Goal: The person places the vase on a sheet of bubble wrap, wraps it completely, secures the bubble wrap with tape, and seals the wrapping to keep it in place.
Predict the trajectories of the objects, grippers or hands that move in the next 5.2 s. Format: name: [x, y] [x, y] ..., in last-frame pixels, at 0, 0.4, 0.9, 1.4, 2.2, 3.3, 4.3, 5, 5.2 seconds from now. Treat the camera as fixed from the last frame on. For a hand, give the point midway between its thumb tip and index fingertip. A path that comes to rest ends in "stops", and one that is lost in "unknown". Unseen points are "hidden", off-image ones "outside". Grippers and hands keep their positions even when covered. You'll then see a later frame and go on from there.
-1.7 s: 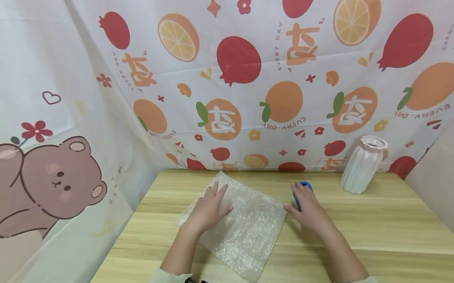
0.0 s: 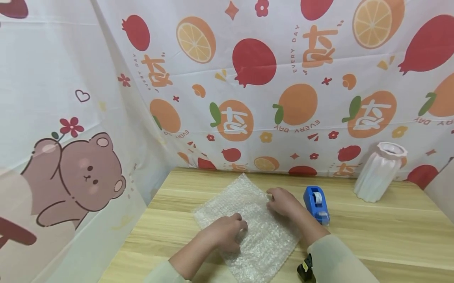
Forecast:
clear bubble wrap sheet: [250, 227] [250, 228] [252, 225] [261, 223] [268, 211] [271, 217] stops
blue tape dispenser: [316, 205] [316, 205] [316, 205] [316, 205] [316, 205] [316, 205] [315, 204] [329, 201] [330, 200]
left hand: [229, 243] [229, 245] [233, 238] [235, 218] [222, 198] [223, 201] [229, 207] [233, 210] [233, 209]
right hand: [256, 199] [254, 196] [261, 204] [275, 208] [289, 211] [293, 203] [300, 195] [314, 192] [315, 192]

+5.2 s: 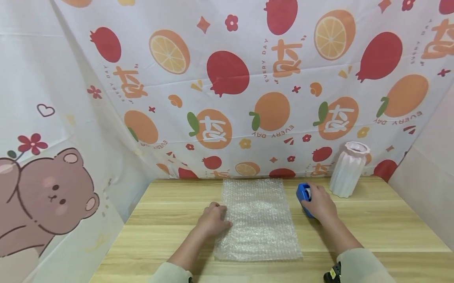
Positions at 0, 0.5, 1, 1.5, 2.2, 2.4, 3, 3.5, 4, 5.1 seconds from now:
white ribbed vase: [349, 170] [349, 170] [349, 170] [347, 172] [347, 171] [345, 170] [350, 168] [318, 180] [288, 191] [263, 197]
left hand: [217, 217] [216, 216] [215, 221] [214, 226] [215, 226] [215, 226] [215, 219] [216, 198] [240, 188] [255, 192]
right hand: [294, 192] [325, 171] [351, 155] [344, 150] [344, 149] [344, 149] [351, 147] [314, 160] [277, 174] [250, 180]

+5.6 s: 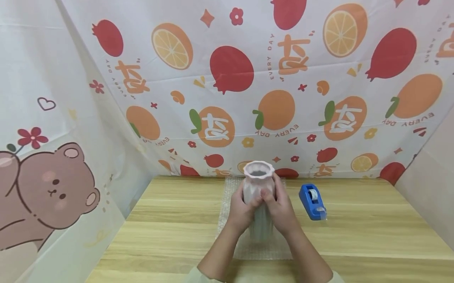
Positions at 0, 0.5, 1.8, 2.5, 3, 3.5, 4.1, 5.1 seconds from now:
white ribbed vase: [260, 201] [246, 196] [247, 195] [266, 193] [267, 207] [260, 217] [258, 223] [258, 220]
left hand: [249, 187] [225, 178] [197, 174] [222, 177] [229, 201] [225, 209] [224, 219] [225, 218]
right hand: [252, 179] [242, 187] [265, 188] [281, 182] [279, 194] [270, 207] [267, 213] [268, 210]

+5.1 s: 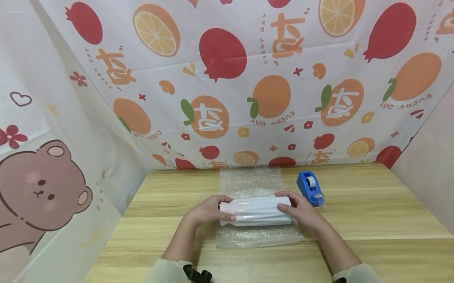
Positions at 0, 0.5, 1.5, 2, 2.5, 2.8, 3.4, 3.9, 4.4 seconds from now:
left hand: [223, 211] [222, 211] [222, 214] [226, 211] [245, 213] [245, 212] stops
right hand: [266, 201] [266, 201] [266, 202] [265, 203] [262, 210] [258, 232] [266, 244] [263, 236] [264, 225]

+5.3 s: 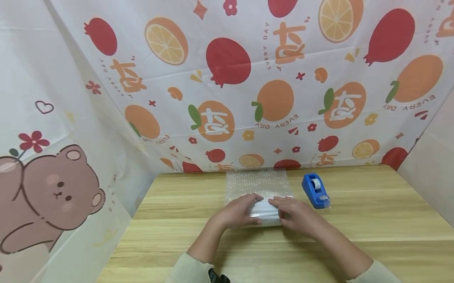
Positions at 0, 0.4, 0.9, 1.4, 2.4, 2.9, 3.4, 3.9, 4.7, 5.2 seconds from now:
left hand: [251, 212] [250, 211] [250, 210] [251, 209] [250, 208] [249, 204] [249, 198] [249, 197] [243, 199] [242, 195]
right hand: [267, 221] [265, 214] [257, 213] [252, 214] [254, 210] [248, 201] [249, 196] [247, 195] [250, 195] [251, 192]

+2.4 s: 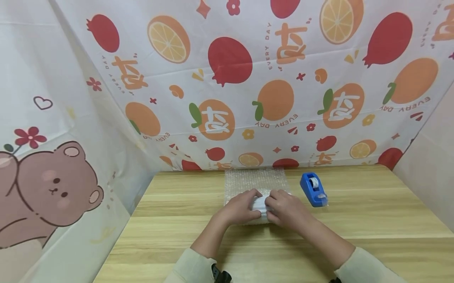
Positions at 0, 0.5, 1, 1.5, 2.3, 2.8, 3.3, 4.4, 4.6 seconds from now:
left hand: [249, 206] [249, 202] [248, 196] [249, 195] [242, 197] [242, 193] stops
right hand: [253, 208] [248, 199] [248, 195] [247, 193] [250, 193] stops

